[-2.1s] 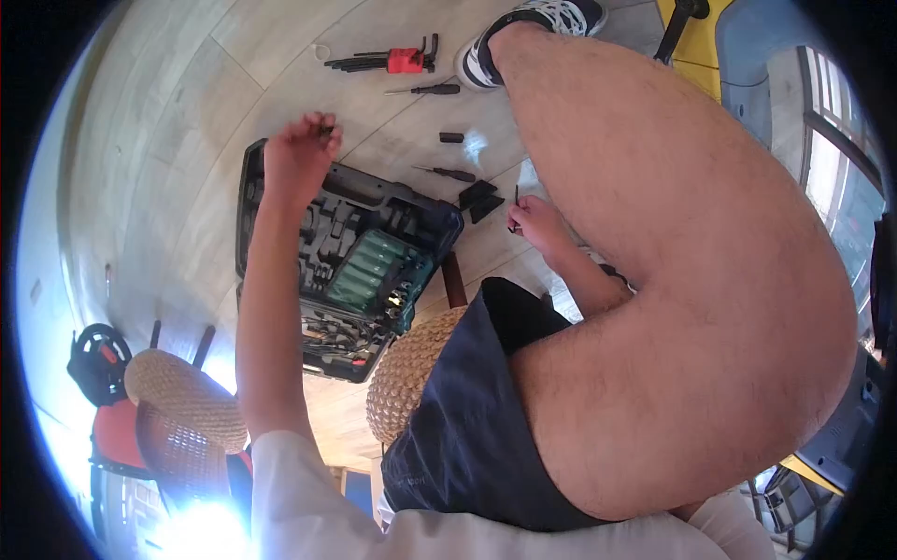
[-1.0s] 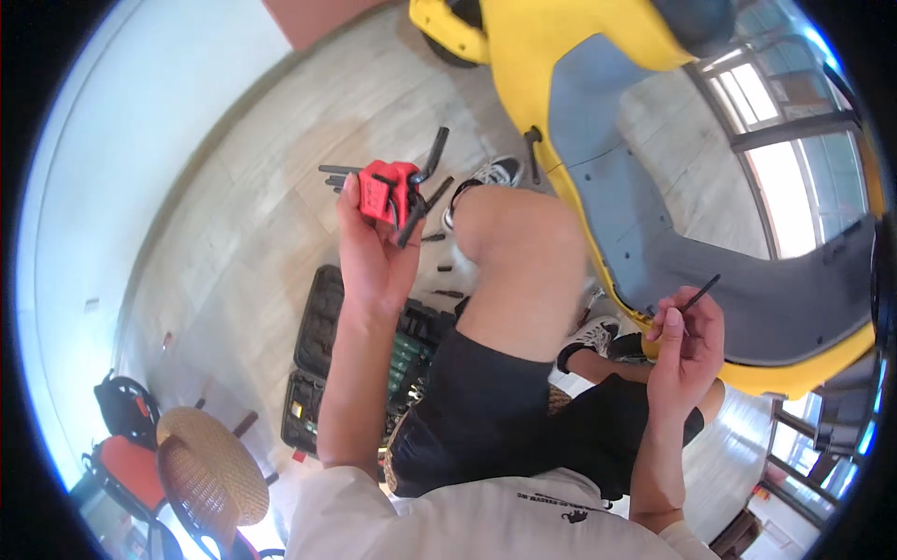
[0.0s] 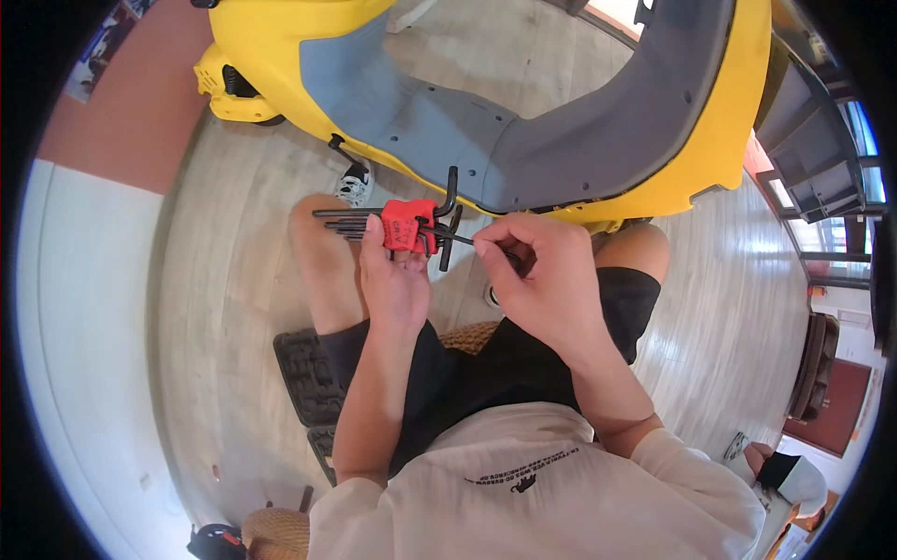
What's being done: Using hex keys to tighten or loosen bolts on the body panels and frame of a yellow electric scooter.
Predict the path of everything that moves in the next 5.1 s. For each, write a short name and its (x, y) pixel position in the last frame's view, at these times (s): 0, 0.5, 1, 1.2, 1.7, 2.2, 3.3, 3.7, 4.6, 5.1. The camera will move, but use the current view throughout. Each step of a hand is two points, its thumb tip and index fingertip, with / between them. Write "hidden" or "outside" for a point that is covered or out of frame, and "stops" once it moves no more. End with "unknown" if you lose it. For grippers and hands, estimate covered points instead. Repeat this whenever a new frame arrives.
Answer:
hex key set in red holder: (408, 225) (417, 231) (434, 236) (434, 240) (457, 247) (463, 258) (447, 271) (443, 252) (489, 277) (521, 275)
black hex key: (457, 238) (459, 236) (482, 241) (471, 244) (482, 251) hidden hidden hidden hidden hidden
left hand: (365, 220)/(393, 212) (377, 222)/(403, 220) (389, 229)/(414, 222) (389, 230)/(414, 223) (415, 230)/(437, 238) (439, 235)/(454, 254) (435, 239)/(434, 249) (441, 227)/(433, 236) (478, 248)/(470, 259) (484, 269)/(486, 286)
right hand: (493, 252)/(492, 247) (487, 244)/(487, 242) (505, 265)/(509, 233) (500, 274)/(496, 246) (500, 255)/(506, 244) (474, 263)/(477, 235) (610, 392)/(608, 386) (512, 453)/(513, 456) (540, 453)/(536, 450) (515, 314)/(511, 302)

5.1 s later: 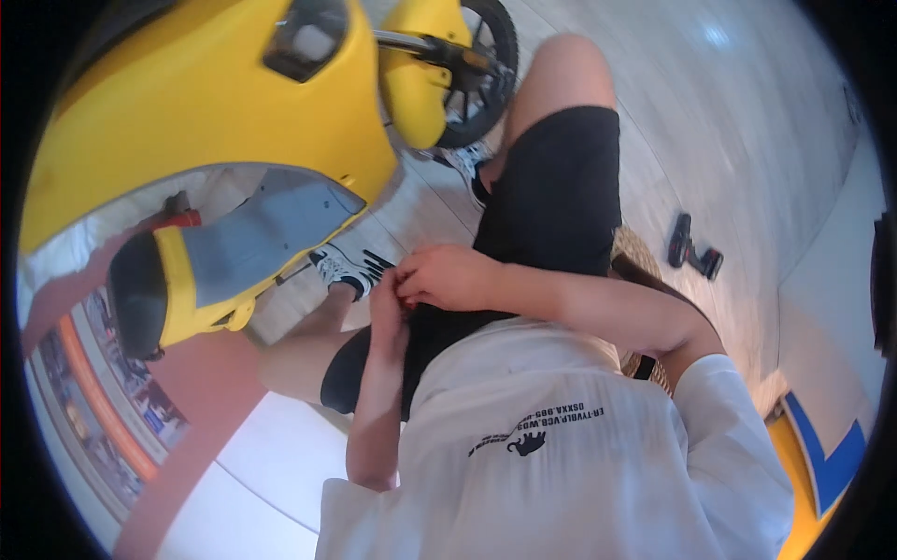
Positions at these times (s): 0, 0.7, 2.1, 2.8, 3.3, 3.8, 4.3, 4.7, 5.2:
hex key set in red holder: (384, 276) (396, 287) (292, 236) (301, 234) stops
thin black hex key: hidden hidden (354, 250) (181, 295) (205, 286) (238, 275) (283, 262) (302, 249) (279, 285)
left hand: (391, 268)/(409, 273) (423, 263)/(429, 271) (306, 208)/(306, 219) (209, 169)/(224, 158) (214, 260)/(214, 240) (278, 268)/(301, 255) (310, 243)/(327, 224) (337, 229)/(362, 226) (267, 277)/(292, 266)
right hand: (416, 301)/(406, 295) (432, 314)/(423, 312) (335, 244)/(343, 245) (151, 318)/(158, 303) (158, 321)/(162, 303) (214, 268)/(232, 267) (253, 241)/(264, 238) (287, 227)/(291, 229) (274, 275)/(266, 279)

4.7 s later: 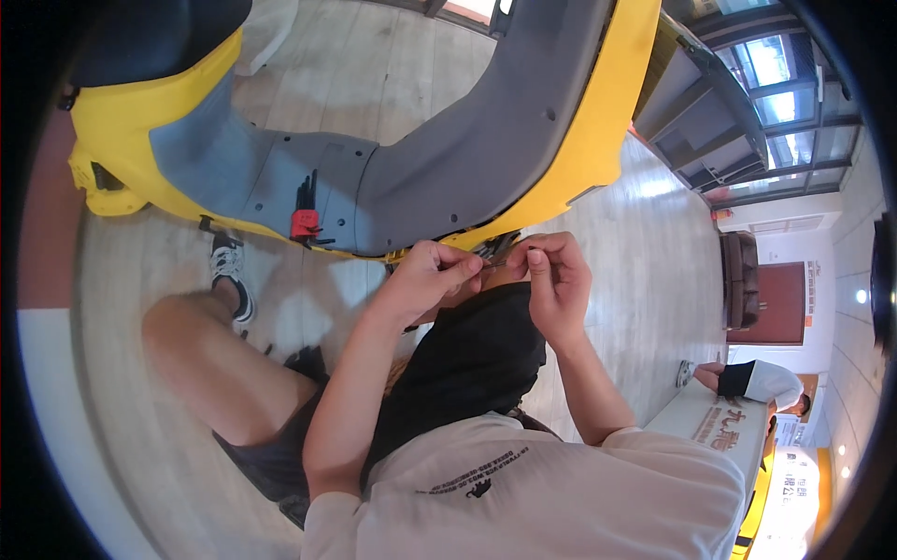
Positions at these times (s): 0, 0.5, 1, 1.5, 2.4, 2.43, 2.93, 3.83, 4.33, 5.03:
thin black hex key: (498, 260) (415, 253) (367, 255) (360, 248) (352, 213) (352, 213) (352, 215) (350, 216) (349, 216) (362, 216)
small black bolt: hidden hidden (347, 258) (343, 251) (351, 224) (350, 224) (342, 220) (342, 221) (342, 222) hidden
left hand: (480, 267)/(481, 280) (396, 232)/(416, 251) (346, 229)/(357, 241) (336, 231)/(348, 232) (344, 224)/(352, 222) (345, 224)/(353, 222) (355, 244)/(363, 263) (360, 250)/(354, 271) (357, 239)/(354, 264) (342, 228)/(338, 230)
right hand: (533, 248)/(529, 250) (467, 250)/(459, 245) (415, 253)/(406, 250) (412, 241)/(412, 235) (363, 210)/(364, 209) (362, 209)/(363, 208) (368, 216)/(364, 213) (352, 231)/(351, 222) (366, 214)/(360, 211) (359, 209)/(368, 213)

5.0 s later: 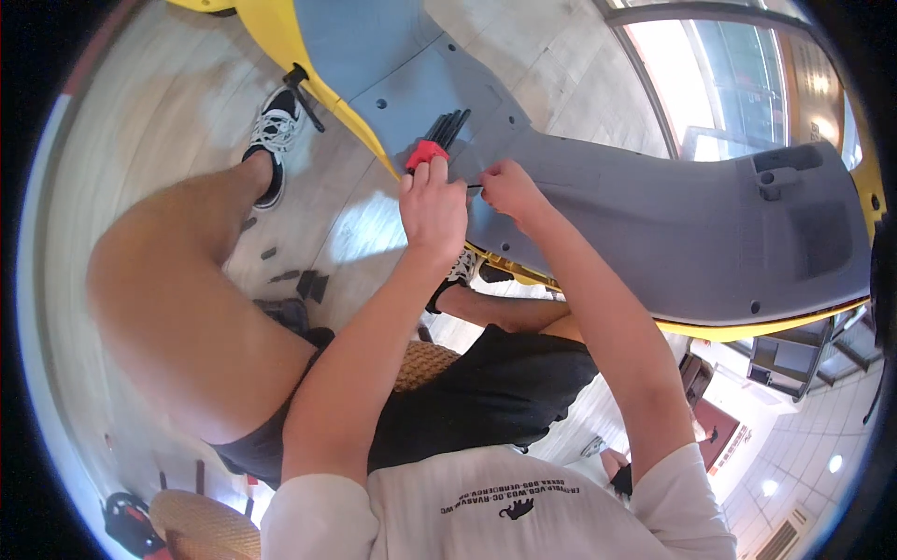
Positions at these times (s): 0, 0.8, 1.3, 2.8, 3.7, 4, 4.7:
thin black hex key: (475, 186) (492, 184) (496, 181) (506, 176) (481, 180) (473, 184) (471, 185)
left hand: (461, 194)/(454, 192) (477, 195)/(472, 189) (474, 194)/(471, 192) (479, 189)/(475, 190) (464, 197)/(465, 187) (444, 121)/(441, 109) (454, 56)/(460, 54)
right hand: (478, 179)/(482, 188) (496, 189)/(500, 190) (496, 170)/(501, 163) (509, 169)/(513, 172) (490, 165)/(486, 182) (481, 179)/(488, 178) (479, 181)/(475, 189)

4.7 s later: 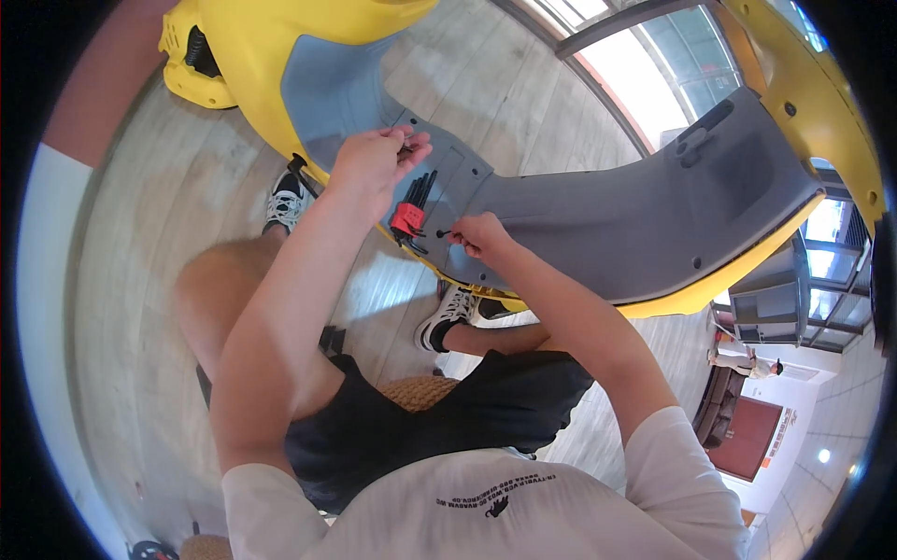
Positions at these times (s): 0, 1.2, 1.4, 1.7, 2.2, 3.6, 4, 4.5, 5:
thin black hex key: (450, 232) (479, 147) (477, 146) (465, 152) (392, 165) hidden hidden hidden hidden
left hand: (403, 136)/(409, 132) (433, 135)/(445, 142) (434, 133)/(446, 142) (437, 149)/(445, 154) (380, 175)/(379, 176) (360, 187)/(358, 183) (364, 186)/(356, 184) (356, 186)/(352, 184) (347, 181)/(347, 167)
right hand: (455, 228)/(454, 235) (511, 161)/(505, 156) (512, 161)/(505, 157) (499, 162)/(497, 160) (411, 172)/(411, 170) (377, 189)/(379, 183) (373, 171)/(379, 169) (365, 178)/(371, 172) (354, 175)/(354, 174)

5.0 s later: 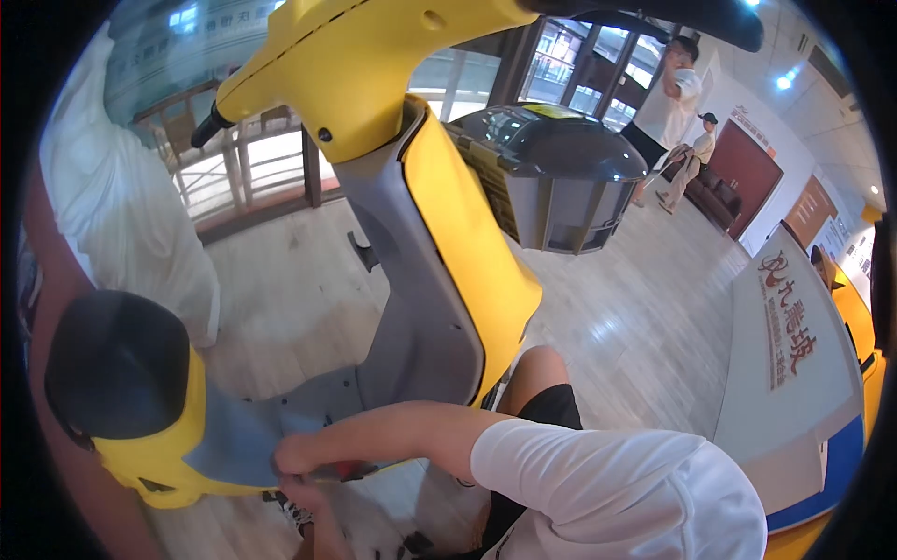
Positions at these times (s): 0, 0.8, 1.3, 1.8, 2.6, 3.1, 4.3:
thin black hex key: hidden hidden hidden (602, 385) (594, 357) (740, 382) (646, 137)
left hand: (299, 470)/(290, 463) (299, 464)/(295, 461) (307, 457)/(300, 461) (348, 470)/(343, 466) (536, 462)/(536, 469) (697, 364)/(697, 358) (641, 137)/(644, 143)
right hand: (294, 469)/(295, 467) (288, 463)/(291, 460) (380, 481)/(393, 475) (606, 377)/(607, 379) (599, 366)/(597, 376) (741, 374)/(738, 383) (646, 129)/(648, 135)

